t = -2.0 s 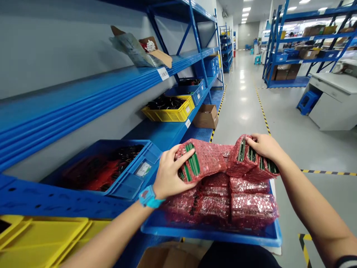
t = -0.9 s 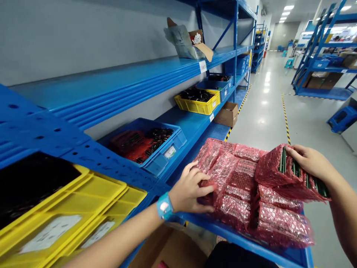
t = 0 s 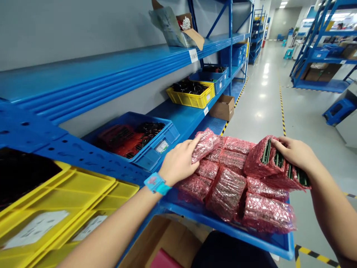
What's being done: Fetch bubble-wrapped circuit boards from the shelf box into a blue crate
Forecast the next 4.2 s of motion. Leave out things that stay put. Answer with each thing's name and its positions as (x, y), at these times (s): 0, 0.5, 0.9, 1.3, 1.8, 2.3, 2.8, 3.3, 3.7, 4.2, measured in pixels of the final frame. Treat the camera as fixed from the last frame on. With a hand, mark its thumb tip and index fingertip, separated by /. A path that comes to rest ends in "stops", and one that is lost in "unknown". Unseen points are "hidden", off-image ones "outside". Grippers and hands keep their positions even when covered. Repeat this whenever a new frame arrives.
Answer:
pink bubble-wrapped circuit board pack: (203, 145) (198, 159) (196, 157) (196, 157) (196, 157) (196, 157) (197, 159) (205, 171) (228, 182) (230, 178)
pink bubble-wrapped circuit board pack: (226, 194) (226, 194) (229, 196) (228, 196) (226, 194) (227, 202) (224, 207) stops
left hand: (198, 159)/(200, 136) (185, 170)/(199, 158) (236, 187)/(237, 172) (221, 208)/(230, 196) (218, 204)/(219, 183) (237, 203)/(236, 183) (188, 171)/(206, 144) (191, 178)/(206, 159) (226, 187)/(232, 170) (243, 192)/(243, 153)
right hand: (273, 142)/(273, 144) (273, 141)/(273, 143) (272, 141)/(273, 144) (273, 140)/(273, 143) (273, 140)/(274, 143) (271, 140)/(273, 145) (272, 139)/(274, 144) (273, 138)/(272, 143) (275, 139)/(275, 147) (278, 138)/(280, 147)

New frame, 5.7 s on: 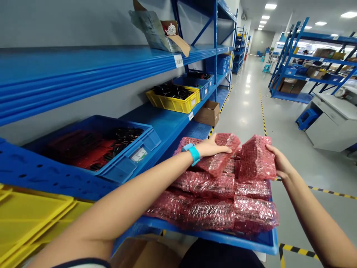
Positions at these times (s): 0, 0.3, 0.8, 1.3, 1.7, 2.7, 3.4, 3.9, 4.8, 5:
pink bubble-wrapped circuit board pack: (220, 153) (207, 150) (204, 151) stops
shallow blue plastic crate: (212, 197) (212, 197) (212, 197) (212, 197) (212, 197) (212, 197) (212, 197) (212, 197) (224, 198) (220, 202)
left hand: (233, 150)/(220, 135) (223, 157)/(211, 142) (230, 198)/(234, 173) (219, 197)/(237, 182) (220, 198)/(232, 179) (214, 196)/(222, 178) (178, 172)/(173, 162) (172, 195)/(175, 190) (171, 197)/(174, 192) (169, 199)/(174, 193)
right hand: (264, 145)/(256, 149) (259, 152)/(262, 144) (254, 164)/(261, 152) (246, 230)/(240, 203) (247, 219)/(242, 198) (213, 222)/(212, 200) (211, 222)/(212, 195) (245, 215)/(243, 199) (265, 209)/(251, 175) (238, 228)/(232, 187)

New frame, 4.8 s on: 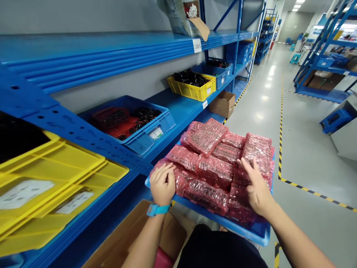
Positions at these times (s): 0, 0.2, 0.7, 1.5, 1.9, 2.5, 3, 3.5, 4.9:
shallow blue plastic crate: (218, 182) (214, 185) (213, 189) (212, 186) stops
left hand: (171, 172)/(176, 169) (170, 174)/(175, 170) (171, 173)/(175, 164) (174, 164)/(174, 156) (175, 163)/(174, 156) (181, 151)/(178, 151) (180, 151)/(178, 150) (181, 150)/(179, 143) (181, 150)/(180, 142)
right hand: (254, 200)/(246, 164) (223, 212)/(225, 172) (209, 199)/(215, 179) (215, 199)/(214, 189) (216, 197)/(214, 192) (203, 200)/(208, 186) (194, 190)/(205, 168) unknown

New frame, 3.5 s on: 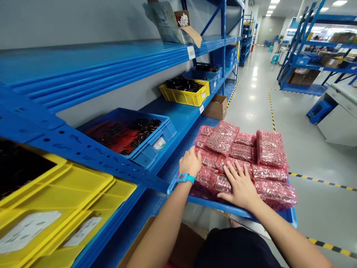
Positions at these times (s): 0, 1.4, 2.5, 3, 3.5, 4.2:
left hand: (199, 152)/(194, 147) (199, 152)/(196, 146) (178, 176)/(179, 171) (176, 174)/(178, 173) unknown

